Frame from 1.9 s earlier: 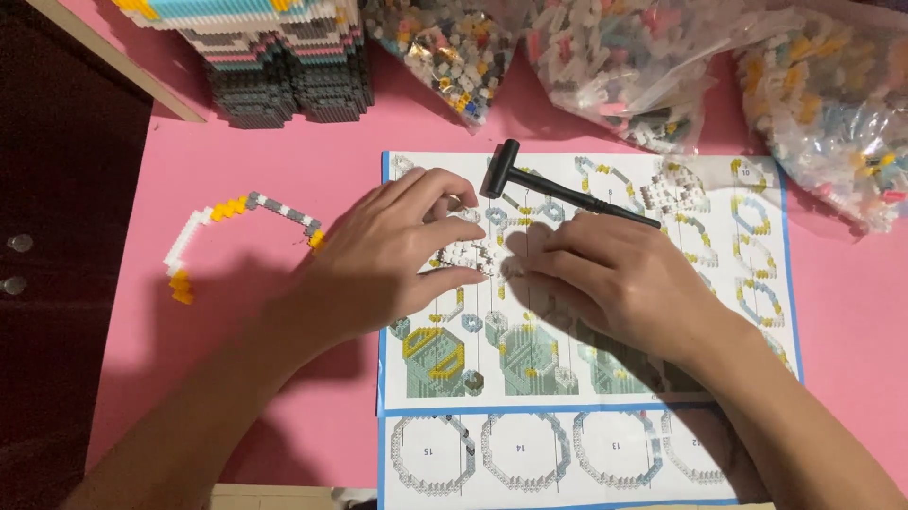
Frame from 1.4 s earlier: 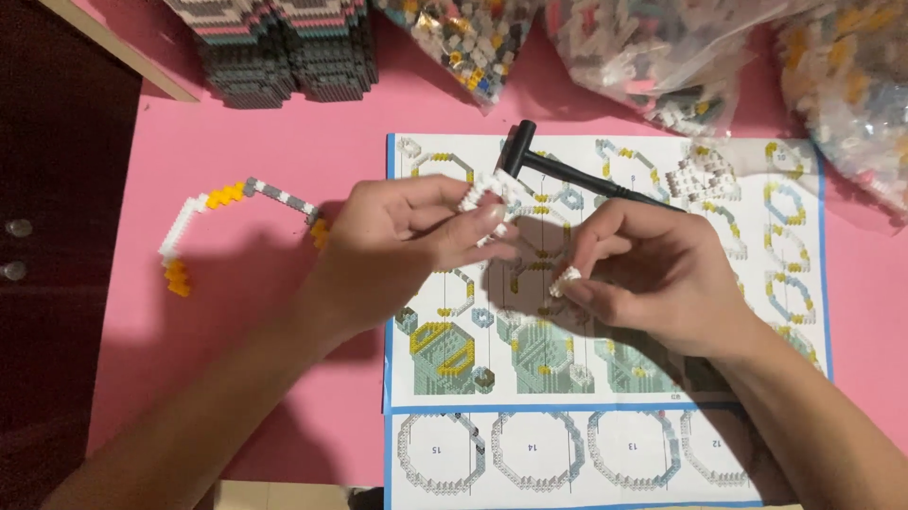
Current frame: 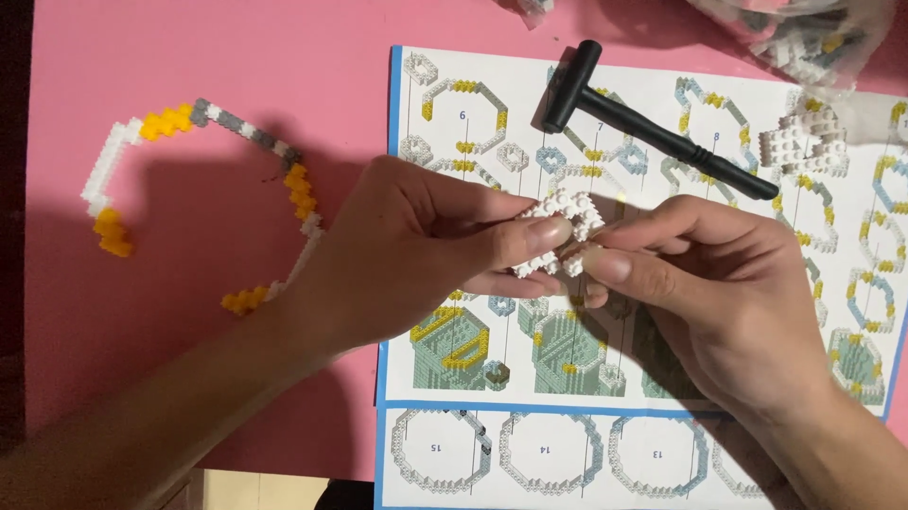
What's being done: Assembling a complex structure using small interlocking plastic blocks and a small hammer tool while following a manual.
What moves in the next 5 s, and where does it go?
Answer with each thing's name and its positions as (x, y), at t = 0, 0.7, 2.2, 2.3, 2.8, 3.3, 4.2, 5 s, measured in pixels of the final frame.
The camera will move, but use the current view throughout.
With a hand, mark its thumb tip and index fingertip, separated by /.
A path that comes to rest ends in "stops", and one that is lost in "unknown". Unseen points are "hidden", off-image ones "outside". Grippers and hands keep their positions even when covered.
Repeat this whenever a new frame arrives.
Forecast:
white block ring assembly: (559, 231) (553, 237) (566, 230) (567, 217) (562, 220) (560, 264) (562, 278) (562, 283)
left hand: (553, 234)/(575, 224) (554, 237)/(571, 226) (555, 236)/(560, 251) (550, 231)/(546, 243) (571, 255)/(546, 230) (567, 236)/(573, 255) (560, 245)/(564, 277) (565, 253)/(576, 276)
right hand: (602, 266)/(604, 254) (592, 267)/(594, 252) (585, 265)/(605, 232) (587, 262)/(596, 234) (598, 244)/(596, 224) (585, 275)/(578, 262) (588, 286)/(573, 272) (588, 293)/(571, 274)

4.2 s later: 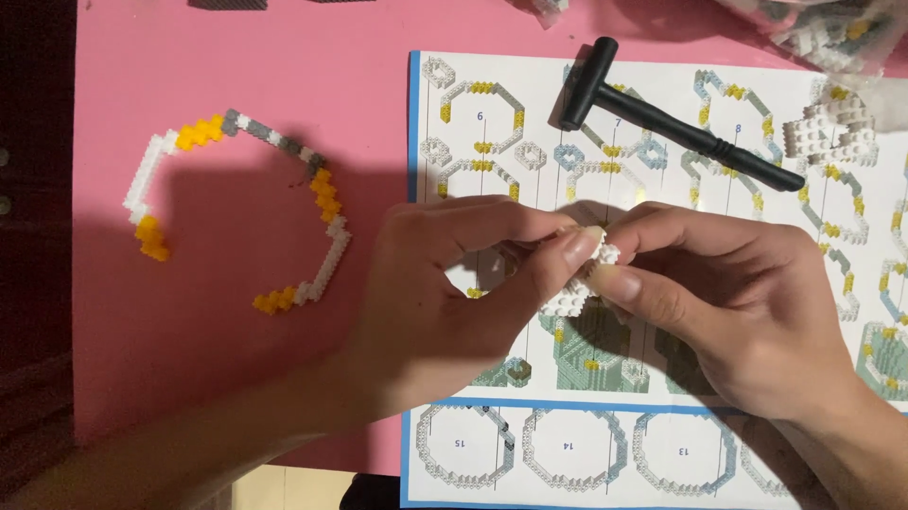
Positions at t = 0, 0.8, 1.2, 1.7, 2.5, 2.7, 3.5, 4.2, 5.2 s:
small black hammer: (675, 130) (675, 130) (675, 130) (675, 130) (675, 130) (675, 130) (723, 204) (707, 201) (705, 226)
white block ring assembly: (582, 272) (582, 276) (583, 281) (578, 281) (581, 270) (570, 248) (547, 241) (544, 240) (544, 235)
left hand: (580, 238)/(584, 270) (585, 246)/(596, 269) (587, 253)/(589, 280) (580, 255)/(590, 284) (584, 241)/(582, 260) (577, 230)/(563, 237) (550, 290)/(549, 211) (548, 296)/(532, 221) (537, 280)/(533, 200)
right hand: (608, 280)/(592, 266) (608, 287)/(591, 269) (609, 292)/(592, 277) (605, 288)/(594, 281) (616, 276)/(606, 266) (703, 173)/(707, 160) (801, 152)/(827, 250) (784, 131)/(820, 230) (761, 158)/(821, 239)

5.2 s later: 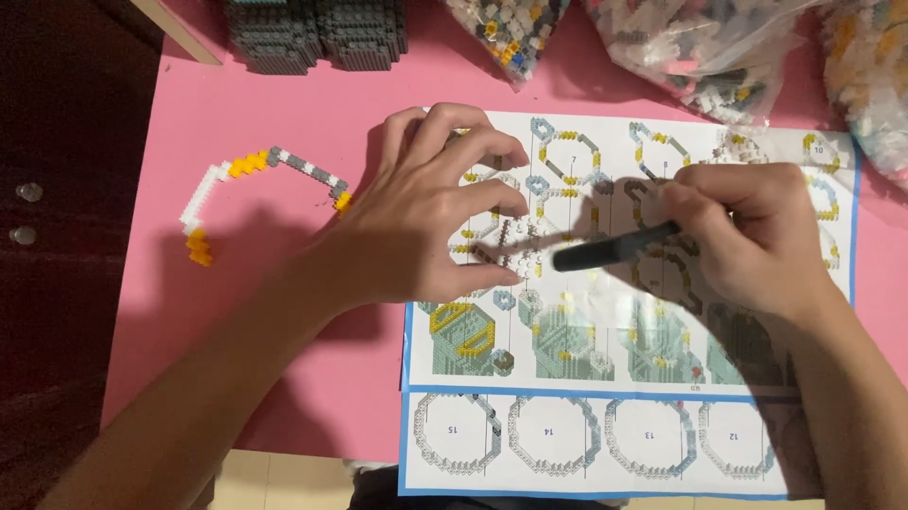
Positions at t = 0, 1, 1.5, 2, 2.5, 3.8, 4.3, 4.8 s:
small black hammer: (641, 238) (608, 227) (641, 198) (626, 207) (627, 241) (597, 241) (639, 212) (615, 136)
white block ring assembly: (519, 245) (518, 244) (522, 245) (519, 248) (518, 246) (518, 240) (519, 250) (542, 227)
left hand: (516, 283)/(510, 218) (516, 287)/(509, 221) (514, 288)/(509, 223) (514, 288)/(502, 227) (516, 285)/(506, 223) (516, 288)/(507, 222) (514, 287)/(503, 231) (555, 259)/(533, 195)
right hand: (673, 187)/(722, 244) (642, 182)/(683, 240) (688, 158)/(716, 221) (677, 166)/(724, 223) (668, 186)/(697, 234) (645, 189)/(678, 246) (691, 158)/(728, 219) (670, 154)/(687, 147)

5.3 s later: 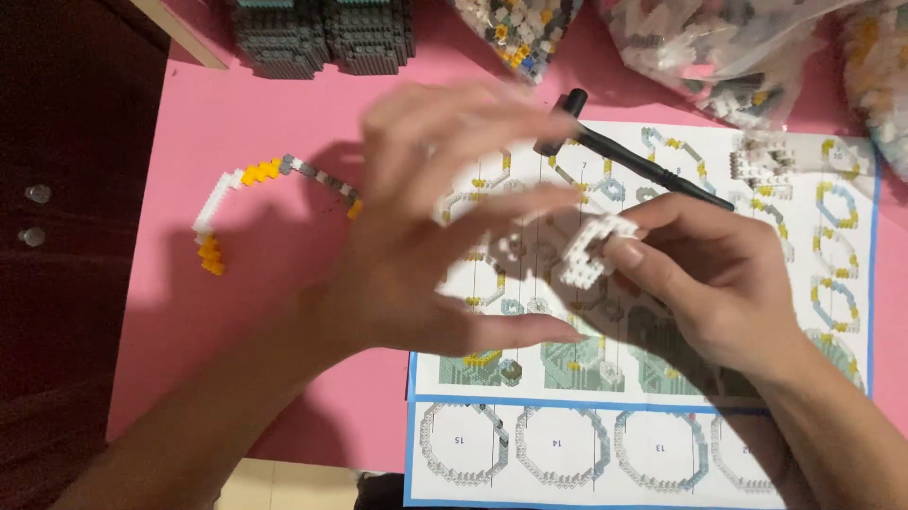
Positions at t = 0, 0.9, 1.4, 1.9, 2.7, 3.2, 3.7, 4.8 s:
white block ring assembly: (596, 249) (539, 275) (529, 310) (529, 310) hidden hidden hidden hidden
white block cluster assembly: (763, 162) (763, 162) (763, 162) (763, 162) (774, 169) (809, 190) hidden (554, 315)
left hand: (584, 319)/(568, 187) (553, 352)/(514, 345) (582, 359)/(557, 338) (542, 360)/(537, 278) (563, 466)/(643, 391) (562, 461)/(616, 315) (553, 445)/(612, 307) (540, 388)/(515, 261)
right hand: (615, 255)/(607, 245) (554, 289)/(574, 226) (564, 336)/(581, 256) (792, 188)/(790, 140) (768, 197)/(760, 147) (770, 217)/(765, 226) unknown

